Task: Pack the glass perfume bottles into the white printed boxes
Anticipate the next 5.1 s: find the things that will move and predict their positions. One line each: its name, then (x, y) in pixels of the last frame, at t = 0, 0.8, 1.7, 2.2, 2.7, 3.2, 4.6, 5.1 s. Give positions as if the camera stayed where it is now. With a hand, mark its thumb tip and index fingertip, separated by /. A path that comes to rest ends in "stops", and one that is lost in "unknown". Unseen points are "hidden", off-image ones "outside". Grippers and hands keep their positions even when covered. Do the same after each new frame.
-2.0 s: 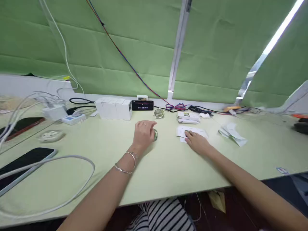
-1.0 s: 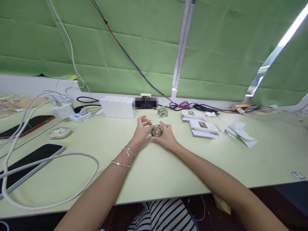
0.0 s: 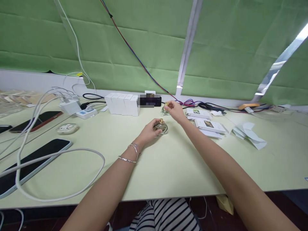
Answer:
round glass perfume bottle with amber label: (161, 128) (161, 128) (176, 129) (170, 117) stops
white box with green floral picture: (135, 105) (135, 105) (135, 105) (135, 105) (135, 105) (135, 105) (165, 138) (167, 139)
small yellow bottle cap: (166, 105) (166, 121) stops
left hand: (162, 130)/(163, 122) (161, 130)/(160, 122) (158, 139)/(162, 122) (158, 137)/(162, 124) (158, 137)/(163, 124) (158, 137)/(162, 124) (161, 125)/(164, 127) (156, 120)/(159, 122)
right hand: (165, 108)/(165, 106) (163, 108)/(161, 107) (180, 128)/(179, 124) (173, 116)/(172, 112) (176, 116)/(174, 110) (170, 122)/(170, 120) (165, 151)/(161, 128) (169, 151)/(163, 129)

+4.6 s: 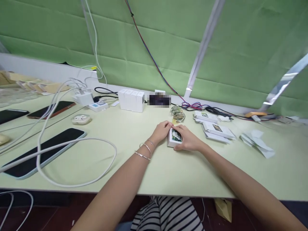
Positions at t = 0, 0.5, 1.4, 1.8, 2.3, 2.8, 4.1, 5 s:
round glass perfume bottle with green floral label: hidden hidden hidden (175, 135) (171, 131) hidden hidden (157, 125)
white box with green floral picture: (175, 137) (178, 137) (180, 133) (200, 142) (208, 116) (186, 119) (185, 121) (188, 139)
white cardboard box insert: hidden hidden hidden (184, 137) (182, 126) (187, 141) (187, 141) (180, 139)
left hand: (171, 123)/(174, 126) (166, 118)/(169, 121) (173, 137)/(170, 126) (166, 133)/(165, 126) (165, 121)/(168, 118) (179, 129)/(178, 117) (177, 142)/(177, 131) (170, 133)/(176, 132)
right hand: (174, 149)/(170, 126) (178, 150)/(173, 128) (179, 146)/(177, 126) (204, 154)/(199, 134) (209, 124)/(206, 109) (195, 109)/(184, 110) (192, 119)/(187, 119) (192, 122)/(192, 127)

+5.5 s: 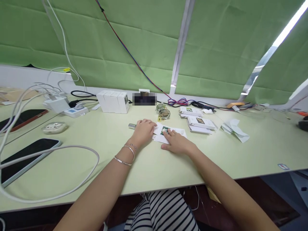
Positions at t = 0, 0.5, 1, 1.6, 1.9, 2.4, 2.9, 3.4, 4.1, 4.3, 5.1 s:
round glass perfume bottle with green floral label: (143, 127) (144, 128) (149, 130) (149, 131) (150, 131) (155, 134) (155, 125) (159, 129) (157, 129) (157, 129) (161, 131)
white box with green floral picture: (168, 133) (199, 145) (215, 146) (213, 148) (203, 143) (222, 147) stops
white cardboard box insert: (159, 137) (185, 146) (188, 144) (188, 145) (185, 143) (191, 142) (199, 139) stops
small clear bottle cap: (132, 126) hidden hidden hidden hidden hidden (150, 121) hidden hidden hidden hidden
left hand: (153, 127)/(156, 128) (137, 127)/(137, 125) (140, 125)/(142, 125) (141, 123)/(143, 125) (142, 123)/(144, 125) (146, 133)/(153, 131) (152, 126)/(153, 118) (162, 131)/(160, 128) (159, 130)/(156, 126) (158, 130)/(156, 126) (162, 133)/(161, 129)
right hand: (161, 146)/(163, 132) (205, 157)/(200, 147) (191, 145)/(195, 131) (193, 150)/(191, 142) (182, 151)/(182, 138) (194, 140)/(192, 133) (156, 132)/(154, 122) (159, 123)/(157, 119) (162, 128)/(160, 125) (164, 127)/(161, 122) (160, 123)/(160, 124)

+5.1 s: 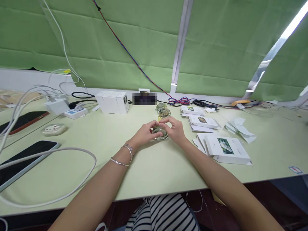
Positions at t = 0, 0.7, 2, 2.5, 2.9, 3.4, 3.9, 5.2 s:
round glass perfume bottle with green floral label: (161, 132) (160, 136) (155, 124) (173, 119) (166, 119) stops
white box with green floral picture: (226, 148) (226, 148) (226, 148) (226, 148) (226, 148) (226, 148) (219, 145) (218, 139)
white box with green floral picture: (123, 103) (123, 103) (123, 103) (123, 103) (123, 103) (123, 103) (123, 103) (130, 113)
left hand: (163, 133)/(161, 129) (164, 135)/(161, 132) (157, 123)/(153, 120) (149, 120)/(148, 115) (150, 122)/(149, 117) (149, 121)/(148, 117) (149, 122)/(149, 117) (136, 104)/(130, 96)
right hand: (160, 123)/(160, 124) (163, 120)/(164, 122) (164, 124)/(163, 120) (176, 120)/(178, 116) (170, 122)/(170, 118) (193, 111)/(193, 100) (206, 148)/(203, 139) (174, 125)/(169, 121)

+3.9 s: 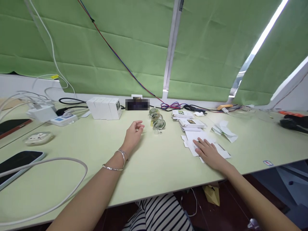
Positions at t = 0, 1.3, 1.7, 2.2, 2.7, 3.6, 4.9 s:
white box with green floral picture: (116, 109) (124, 119) (143, 135) (141, 143) (147, 140) (145, 139) (167, 149)
left hand: (142, 127)/(142, 123) (129, 110)/(123, 103) (143, 131)/(143, 127) (133, 122)/(133, 135) (142, 137)/(145, 136) (137, 141)/(139, 134) (136, 131)/(133, 136)
right hand: (196, 149)/(193, 142) (166, 129)/(162, 126) (139, 149)/(144, 125) (143, 159)/(145, 137) (146, 152)/(151, 134) (146, 154)/(148, 134) (173, 160)/(174, 143)

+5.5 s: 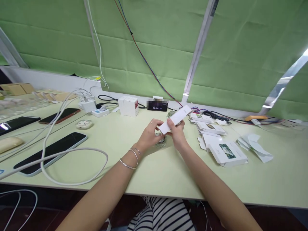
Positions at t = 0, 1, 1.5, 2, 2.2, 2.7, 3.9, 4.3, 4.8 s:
white box with green floral picture: (174, 120) (178, 121) (180, 119) (191, 112) (168, 110) (164, 119) (169, 127) (168, 128) (169, 129)
white cardboard box insert: hidden hidden hidden hidden hidden (143, 111) (149, 114) (150, 117) (153, 121)
left hand: (164, 133)/(164, 124) (161, 127)/(166, 123) (161, 128)/(166, 123) (157, 125)/(160, 124) (156, 120)/(153, 111) (146, 112)/(144, 111) (146, 112)/(148, 110) (157, 121)/(163, 121) (153, 116)/(153, 114)
right hand: (168, 118)/(177, 115) (185, 114)/(174, 116) (180, 118)/(183, 112) (171, 123)/(197, 109) (172, 126)/(183, 107) (174, 130)/(169, 113) (171, 124)/(170, 121) (170, 123)/(170, 118) (169, 126)/(170, 122)

